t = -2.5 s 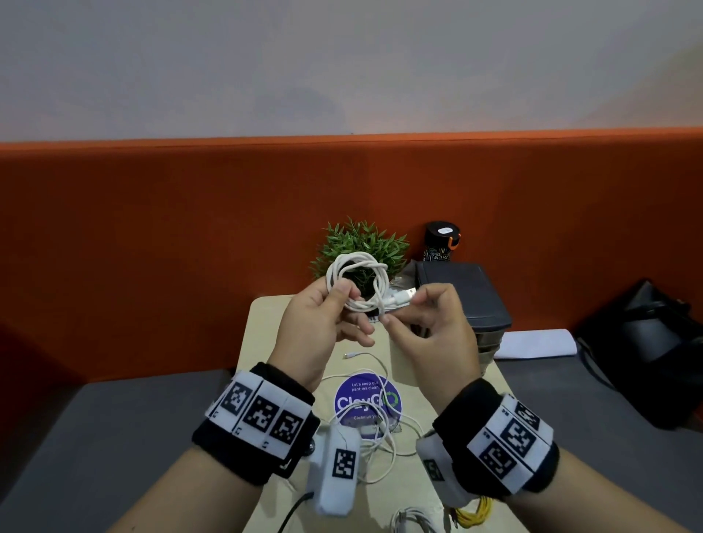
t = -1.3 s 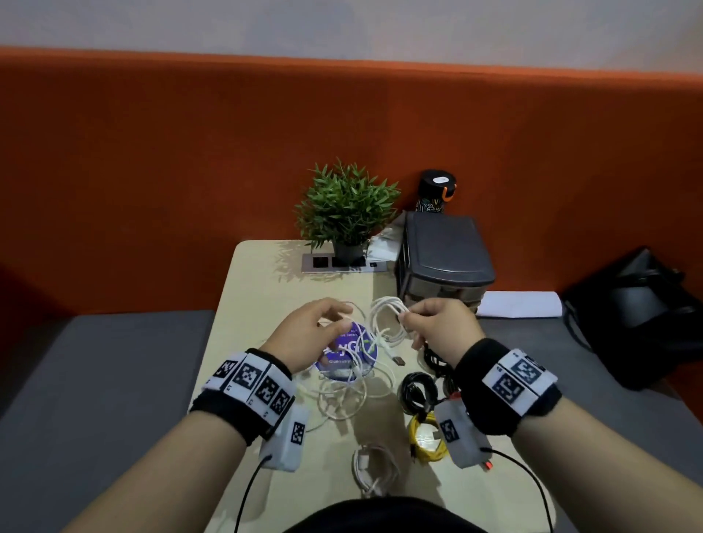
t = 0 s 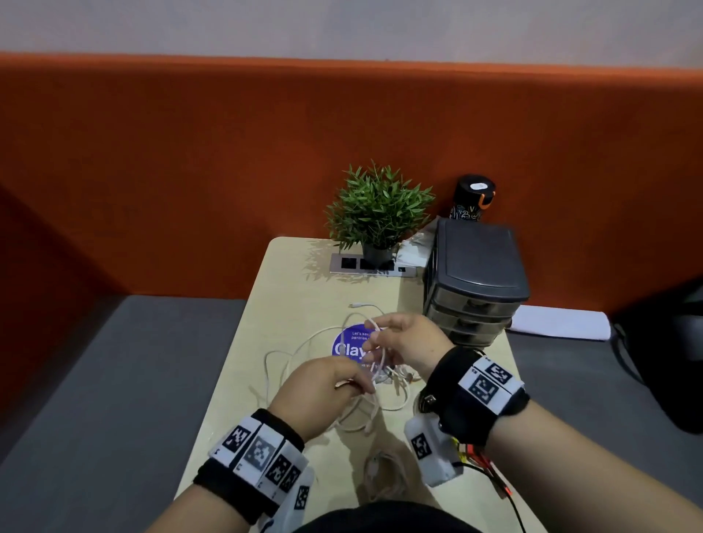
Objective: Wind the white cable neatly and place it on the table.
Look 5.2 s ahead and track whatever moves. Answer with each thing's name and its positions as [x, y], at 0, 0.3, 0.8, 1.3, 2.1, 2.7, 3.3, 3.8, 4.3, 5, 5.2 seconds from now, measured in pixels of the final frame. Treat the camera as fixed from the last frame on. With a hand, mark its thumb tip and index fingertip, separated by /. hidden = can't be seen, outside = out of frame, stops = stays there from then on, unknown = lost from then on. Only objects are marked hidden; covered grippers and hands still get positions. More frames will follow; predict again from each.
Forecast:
white charging cable: [371, 357] [366, 290] [394, 243] [351, 215] [378, 260] [407, 235] [350, 239] [401, 249] [337, 212] [394, 244] [387, 239]
left hand: [360, 387]/[375, 390] [335, 301]/[329, 273] [368, 258]/[395, 271] [336, 174]/[356, 177] [355, 238]/[368, 248] [383, 221]/[421, 234] [344, 200]/[361, 213] [384, 240]/[407, 271] [319, 179]/[356, 173] [377, 238]/[403, 271] [365, 209]/[392, 240]
right hand: [373, 337]/[365, 331] [380, 296]/[364, 291] [416, 232]/[399, 223] [361, 301]/[335, 312] [385, 273]/[366, 277] [418, 205]/[402, 211] [359, 311]/[345, 285] [414, 235]/[417, 227] [349, 311]/[324, 300] [405, 221]/[413, 217] [401, 238]/[385, 241]

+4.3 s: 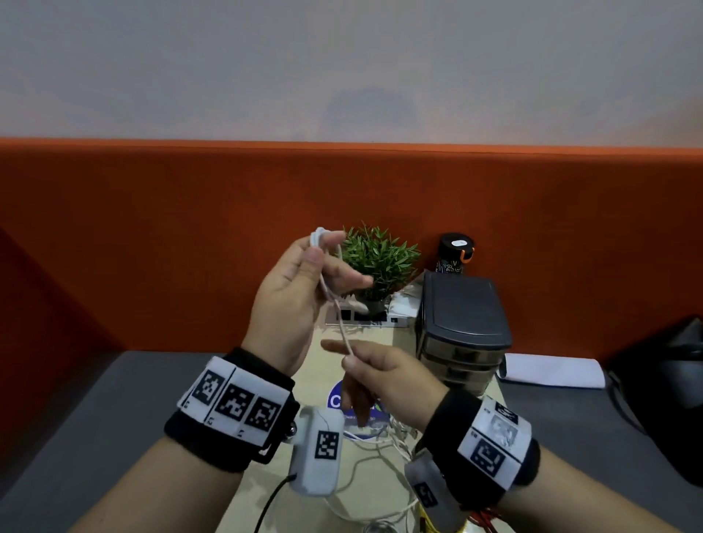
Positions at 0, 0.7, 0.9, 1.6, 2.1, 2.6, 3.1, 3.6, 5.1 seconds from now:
white charging cable: [330, 275] [376, 301] [370, 297] [361, 289] [382, 334] [375, 354] [379, 350] [383, 350] [374, 345]
left hand: [315, 248]/[345, 242] [364, 295]/[387, 322] [353, 272]/[375, 297] [373, 295]/[365, 303] [384, 308]/[383, 362] [374, 311]/[367, 356] [389, 333]/[387, 358] [388, 325]/[381, 359] [371, 309]/[370, 333]
right hand: [342, 360]/[320, 351] [387, 280]/[394, 277] [385, 294]/[371, 297] [376, 339]/[347, 327] [393, 322]/[400, 334] [388, 311]/[376, 304] [394, 293]/[379, 298] [392, 319]/[376, 315] [385, 348]/[387, 324]

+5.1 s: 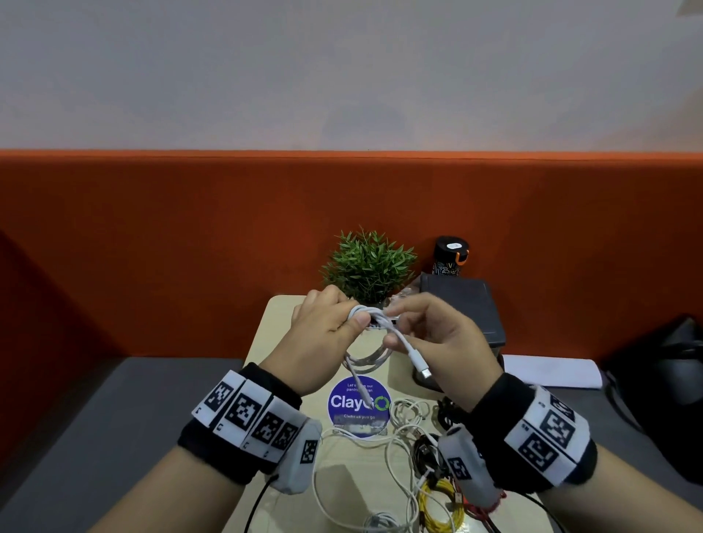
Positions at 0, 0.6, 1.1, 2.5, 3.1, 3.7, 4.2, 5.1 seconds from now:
white charging cable: [370, 339] [372, 337] [366, 338] [360, 353] [369, 379] [371, 388] stops
white USB cable: [382, 462] [382, 462] [382, 462] [382, 462] [382, 462] [344, 433] [349, 316] [372, 274]
left hand: [368, 305]/[366, 329] [369, 307]/[371, 334] [363, 306]/[384, 323] [355, 363]/[359, 349] [324, 410]/[326, 410] [330, 417]/[334, 426] [343, 339]/[339, 353] [365, 281]/[365, 306]
right hand: [380, 341]/[382, 318] [407, 325]/[397, 326] [374, 332]/[374, 321] [364, 356]/[369, 356] [385, 379]/[389, 391] [369, 392]/[378, 404] [381, 314]/[382, 324] [377, 282]/[371, 285]

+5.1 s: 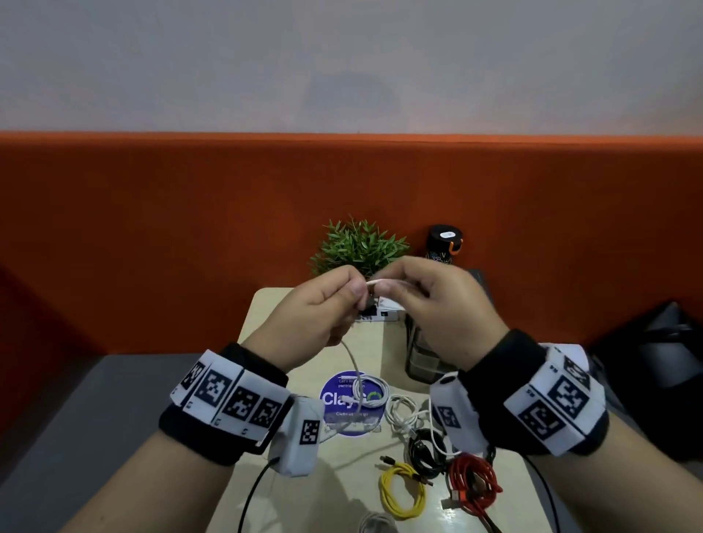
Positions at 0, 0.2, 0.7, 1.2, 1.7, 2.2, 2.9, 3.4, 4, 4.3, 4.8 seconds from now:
white USB cable: [371, 284] [391, 263] [397, 272] [322, 297] [392, 281] [341, 279] [381, 277] [333, 275] [386, 286] [328, 268] [379, 293]
left hand: [359, 281]/[359, 309] [342, 293]/[335, 321] [364, 294]/[404, 294] [320, 265]/[340, 265] [375, 294]/[405, 311] [327, 249]/[346, 257] [363, 274]/[396, 300] [318, 249]/[340, 256] [366, 276]/[390, 303] [312, 252]/[340, 259] [363, 287]/[379, 324]
right hand: [372, 282]/[365, 285] [449, 226]/[443, 240] [453, 260]/[448, 266] [352, 346]/[349, 355] [405, 254]/[416, 272] [350, 321]/[333, 321] [400, 252]/[384, 251] [351, 341]/[331, 339] [388, 271]/[375, 256] [356, 342]/[335, 335] [395, 284]/[389, 295]

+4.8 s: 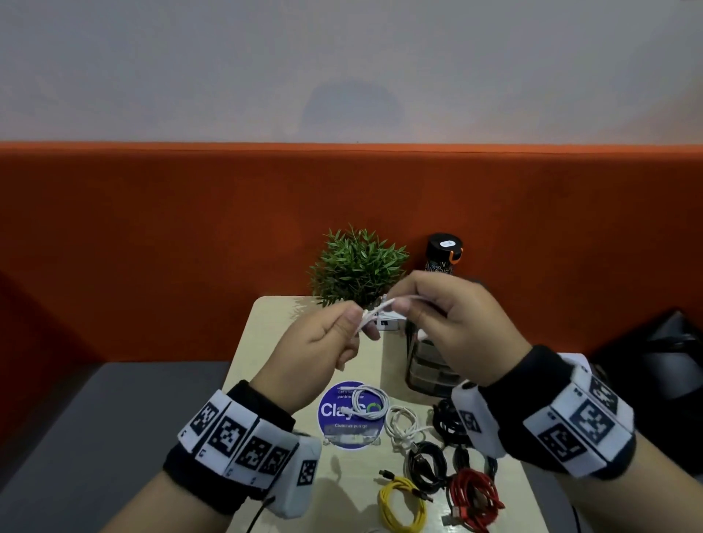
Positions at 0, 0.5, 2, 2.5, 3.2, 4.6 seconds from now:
white USB cable: [373, 313] [370, 320] [367, 328] [358, 328] [375, 337] [362, 356]
left hand: [359, 302]/[376, 338] [353, 292]/[365, 331] [356, 302]/[350, 336] [353, 298]/[341, 325] [368, 307]/[358, 339] [364, 325]/[373, 324]
right hand: [392, 299]/[386, 310] [380, 306]/[363, 301] [376, 329]/[363, 324] [406, 331]/[378, 321] [396, 334]/[383, 336] [365, 359]/[357, 361]

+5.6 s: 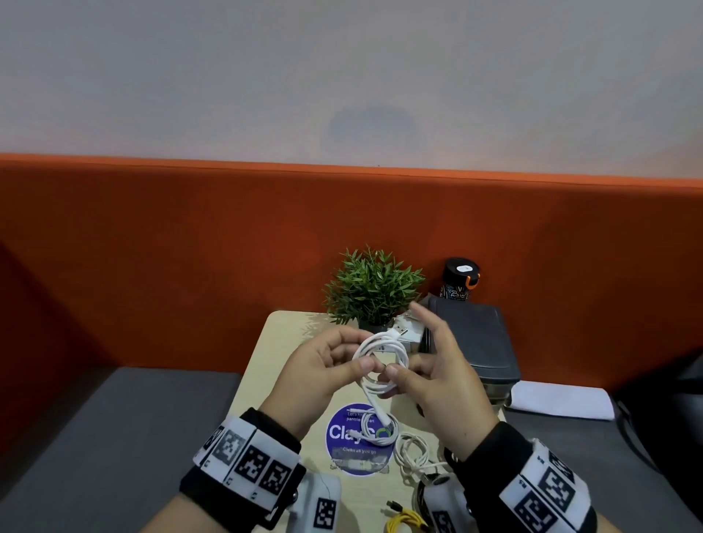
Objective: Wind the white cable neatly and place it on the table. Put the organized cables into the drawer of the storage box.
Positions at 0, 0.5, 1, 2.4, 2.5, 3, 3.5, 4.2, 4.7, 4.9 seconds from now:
white USB cable: [381, 362] [394, 351] [392, 330] [383, 357] [381, 357] [372, 379] [386, 435] [403, 438] [477, 399] [473, 419]
translucent storage box drawer: [495, 390] [495, 390] [495, 390] [495, 390] [495, 390] [495, 390] [495, 390] [482, 391] [515, 441] [527, 451]
left hand: [372, 362]/[373, 338] [375, 357]/[362, 342] [353, 336]/[357, 333] [368, 356]/[386, 363] [367, 357]/[382, 359] [373, 366]/[366, 360] [379, 432]/[379, 427] [395, 438]/[390, 447] [472, 390]/[460, 381] [476, 402]/[468, 396]
right hand: [385, 365]/[401, 314] [406, 350]/[400, 342] [410, 337]/[400, 335] [404, 349]/[392, 346] [401, 351]/[391, 350] [386, 380]/[385, 377] [412, 425]/[409, 418] [477, 440]/[471, 413] [485, 519]/[473, 479] [494, 524]/[478, 493]

